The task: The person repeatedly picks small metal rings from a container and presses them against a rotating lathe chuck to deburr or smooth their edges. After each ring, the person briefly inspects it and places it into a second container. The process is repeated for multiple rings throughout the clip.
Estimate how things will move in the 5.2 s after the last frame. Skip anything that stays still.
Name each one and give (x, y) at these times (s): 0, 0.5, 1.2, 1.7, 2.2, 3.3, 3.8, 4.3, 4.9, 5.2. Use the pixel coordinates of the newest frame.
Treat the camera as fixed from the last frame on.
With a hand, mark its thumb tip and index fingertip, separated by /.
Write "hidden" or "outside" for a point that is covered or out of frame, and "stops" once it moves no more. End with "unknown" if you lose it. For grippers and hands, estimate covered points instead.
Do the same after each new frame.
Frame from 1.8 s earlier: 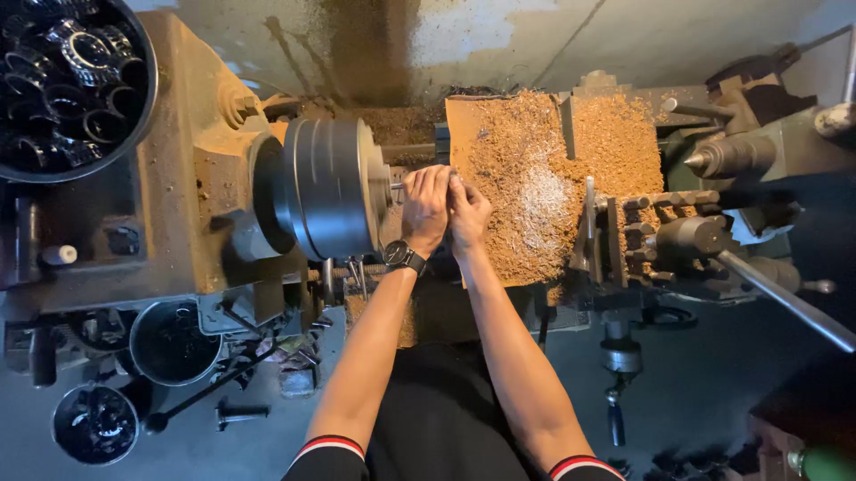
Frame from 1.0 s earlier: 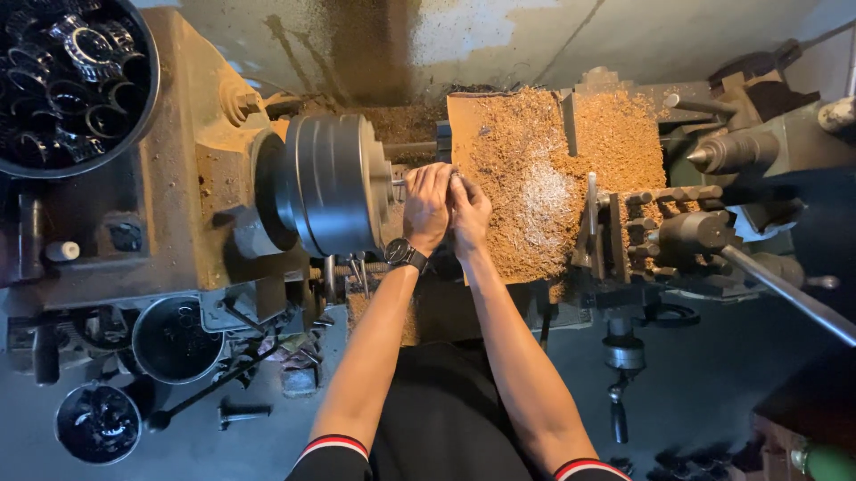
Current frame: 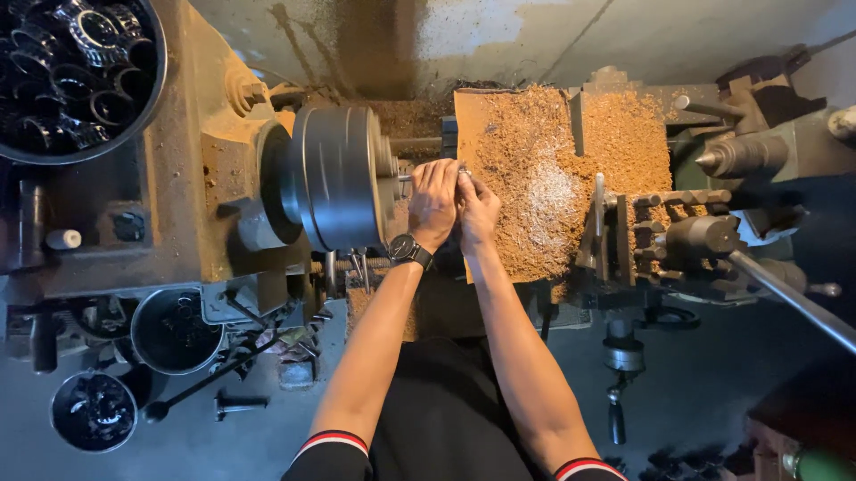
small shiny metal ring: (463, 170) (464, 166) (464, 166) (464, 166) (465, 170) (488, 218) (477, 227) (474, 204) (461, 169) (464, 165)
left hand: (459, 180)/(459, 159) (458, 177)/(459, 156) (456, 179)/(459, 157) (457, 178)/(460, 157) (461, 182)/(460, 159) (467, 228)/(470, 221) (466, 235)/(467, 226) (463, 213)/(457, 188) (458, 178)/(457, 159) (458, 174)/(459, 156)
right hand: (465, 174)/(456, 171) (466, 172)/(456, 174) (464, 170)/(451, 175) (464, 172)/(453, 174) (467, 174)/(458, 173) (482, 224)/(502, 202) (473, 246)/(484, 213) (486, 196)/(486, 189) (462, 177)/(459, 168) (463, 172)/(457, 170)

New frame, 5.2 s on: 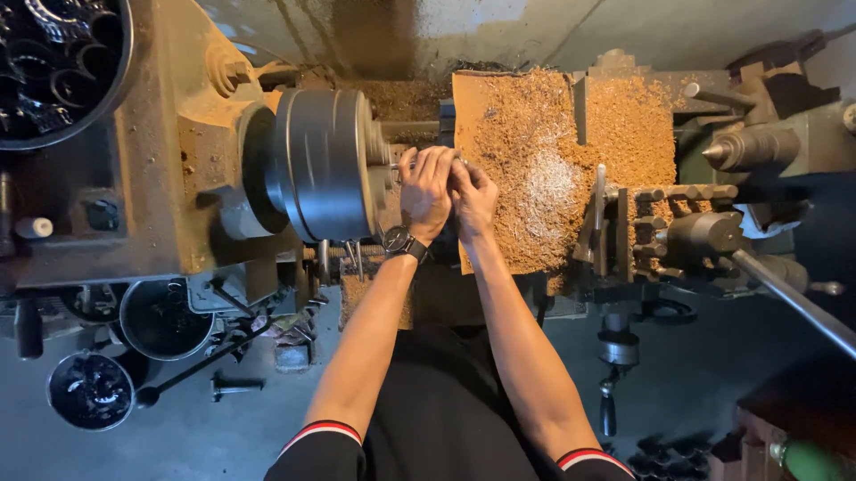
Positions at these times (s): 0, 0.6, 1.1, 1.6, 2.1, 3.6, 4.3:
small shiny metal ring: (459, 158) (459, 158) (458, 155) (459, 159) (459, 156) (501, 254) (362, 332)
left hand: (451, 168)/(453, 148) (452, 166)/(453, 148) (452, 165)/(453, 142) (450, 167)/(451, 147) (451, 167)/(451, 148) (481, 258)/(488, 245) (359, 348)/(356, 339)
right hand: (458, 164)/(452, 161) (461, 161)/(453, 161) (461, 162)/(454, 166) (461, 159)/(450, 169) (463, 158)/(451, 168) (492, 260)/(516, 238) (472, 300)/(472, 278)

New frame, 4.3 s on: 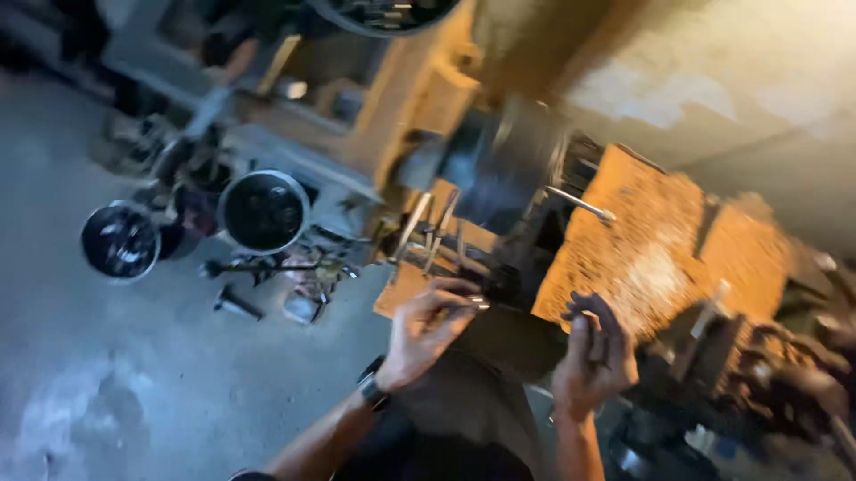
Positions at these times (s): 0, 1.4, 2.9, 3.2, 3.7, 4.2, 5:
small shiny metal ring: hidden hidden (580, 247) (570, 226) (576, 215) stops
left hand: (468, 316)/(469, 307) outside (570, 265)/(573, 231) (567, 229)/(577, 213) (577, 223)/(585, 205) stops
right hand: (584, 317)/(596, 297) (581, 281)/(584, 265) (597, 249)/(593, 241) (567, 228)/(562, 220) (571, 224)/(558, 222) stops

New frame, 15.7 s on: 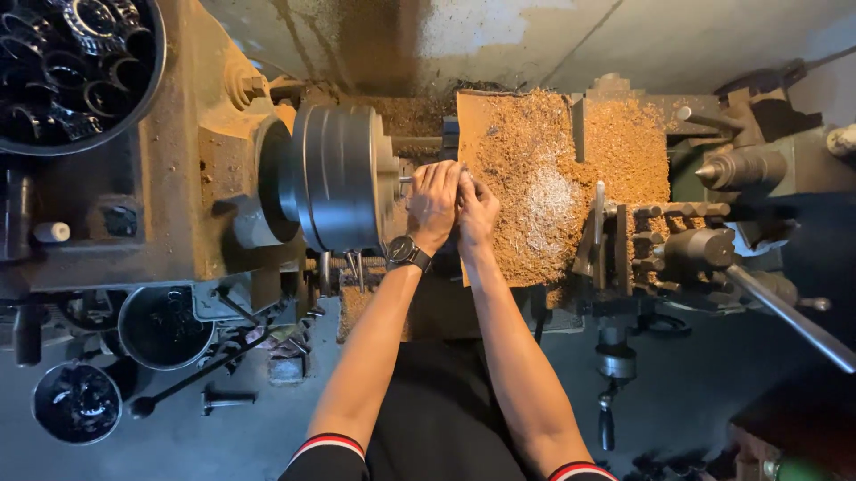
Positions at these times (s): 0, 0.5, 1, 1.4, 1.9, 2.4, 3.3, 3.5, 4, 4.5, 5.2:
small shiny metal ring: (464, 170) (464, 167) (478, 197) (493, 228) (490, 263) (479, 251) (458, 178) (458, 176) stops
left hand: (457, 182)/(459, 160) (458, 181)/(462, 159) (455, 176)/(455, 157) (465, 251)/(464, 235) (475, 271)/(478, 258) (468, 270)/(466, 254) (454, 188)/(450, 160) (453, 185)/(452, 161) stops
right hand: (466, 176)/(456, 172) (466, 173)/(456, 174) (469, 165)/(459, 176) (488, 231)/(497, 217) (483, 270)/(506, 248) (480, 261)/(483, 242) (468, 181)/(459, 170) (468, 183)/(459, 174) (462, 183)/(457, 173) (461, 182)/(455, 175) (463, 174)/(453, 184)

